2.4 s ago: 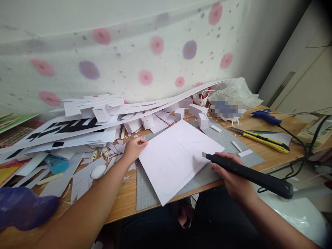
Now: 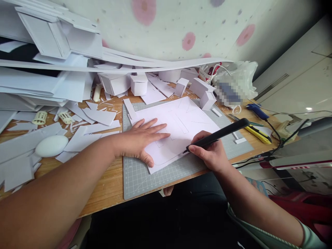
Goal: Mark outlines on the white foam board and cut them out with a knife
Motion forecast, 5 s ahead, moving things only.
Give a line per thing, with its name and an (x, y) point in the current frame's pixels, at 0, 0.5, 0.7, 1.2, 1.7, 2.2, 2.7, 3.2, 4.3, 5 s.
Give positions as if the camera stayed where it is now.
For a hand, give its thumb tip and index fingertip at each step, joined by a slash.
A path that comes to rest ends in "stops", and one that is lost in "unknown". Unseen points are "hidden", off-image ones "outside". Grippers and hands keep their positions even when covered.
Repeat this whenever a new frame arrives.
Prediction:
black utility knife: (216, 136) (222, 133) (229, 132) (215, 133) (217, 134) (221, 130) (226, 125) (231, 121) (248, 117) (211, 131)
right hand: (187, 146)/(194, 146) (194, 144)/(199, 143) (201, 141)/(203, 140) (186, 146)/(192, 145) (188, 147)/(194, 144) (195, 143)/(200, 140) (202, 136)/(207, 134) (207, 133)/(210, 132) (226, 124)/(225, 125) (185, 144)/(190, 143)

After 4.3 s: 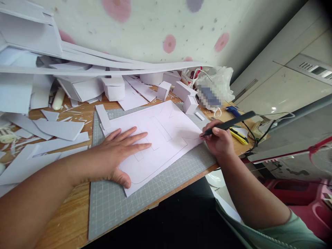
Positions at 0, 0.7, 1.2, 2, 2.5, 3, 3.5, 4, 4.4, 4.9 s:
black utility knife: (227, 124) (192, 142) (193, 141) (208, 129) (213, 124) (217, 122) (221, 122) (227, 126) (235, 128) (228, 150)
right hand: (208, 132)/(207, 132) (166, 158)/(172, 155) (167, 159)/(174, 154) (186, 142)/(190, 139) (193, 138)/(196, 135) (196, 134)/(200, 133) (201, 132)/(204, 130) (208, 130)/(212, 131) (214, 130)/(220, 133) (199, 153)/(201, 151)

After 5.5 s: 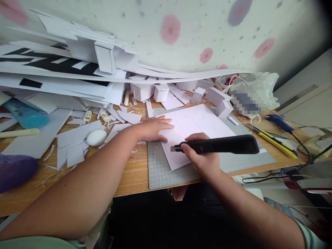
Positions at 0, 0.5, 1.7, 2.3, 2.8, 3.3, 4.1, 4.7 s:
white foam board with drawn outlines: (192, 132) (193, 132) (205, 134) (192, 133) (202, 137) (200, 136) stops
black utility knife: (215, 145) (214, 151) (209, 173) (203, 169) (198, 165) (203, 166) (212, 169) (207, 180)
left hand: (167, 141)/(173, 127) (166, 151)/(176, 131) (172, 152)/(180, 133) (172, 152)/(177, 134) (171, 151)/(177, 134) stops
right hand: (183, 145)/(186, 141) (182, 146)/(185, 142) (183, 164)/(184, 157) unknown

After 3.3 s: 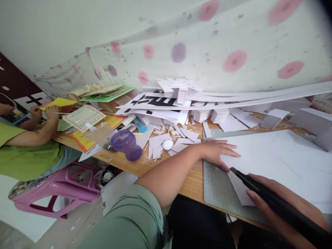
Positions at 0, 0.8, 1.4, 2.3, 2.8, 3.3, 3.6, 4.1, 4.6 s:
black utility knife: (278, 205) (295, 213) (284, 221) outside (317, 237) (290, 221) (291, 222) (287, 221) (281, 225)
right hand: (247, 191)/(246, 177) (249, 185)/(248, 176) (245, 188)/(243, 179) (262, 213)/(258, 200) (258, 195)/(258, 184) (246, 188)/(244, 178) (245, 187)/(244, 179) (245, 187)/(242, 178) (245, 191)/(240, 180)

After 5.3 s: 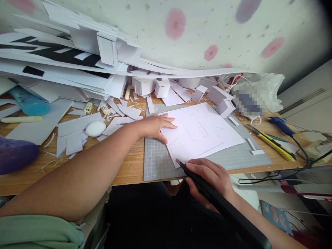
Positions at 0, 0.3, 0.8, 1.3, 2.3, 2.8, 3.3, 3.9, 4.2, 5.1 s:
black utility knife: (220, 203) (221, 207) (219, 210) (208, 171) (204, 173) (203, 173) (202, 180) (220, 211) (222, 205) (212, 175)
right hand: (191, 179)/(186, 168) (195, 184)/(191, 173) (195, 185)/(194, 174) (182, 157)/(180, 148) (179, 159)/(178, 150) (177, 157)/(176, 149) (179, 162)/(176, 154) (194, 185)/(191, 174) (194, 186)/(195, 175) (185, 161)/(183, 152)

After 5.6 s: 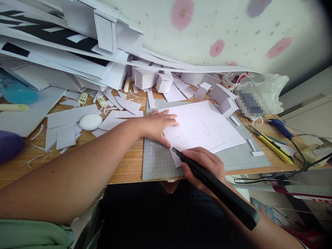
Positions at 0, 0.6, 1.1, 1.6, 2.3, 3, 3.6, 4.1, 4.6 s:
black utility knife: (214, 184) (224, 185) (231, 185) (237, 180) (243, 174) (256, 164) (263, 172) (222, 174) (220, 177)
left hand: (171, 148)/(178, 126) (172, 148)/(177, 126) (172, 147)/(177, 126) (178, 149)/(179, 128) (179, 152)/(178, 127) (178, 151)/(178, 127) (178, 149)/(179, 126) (163, 117)/(163, 112) (167, 115)/(164, 109)
right hand: (185, 165)/(182, 156) (193, 169)/(188, 159) (197, 170)/(191, 161) (202, 171)/(197, 163) (209, 171)/(202, 165) (221, 169)/(213, 164) (224, 169)/(222, 158) (209, 154)/(204, 148) (208, 158)/(202, 150)

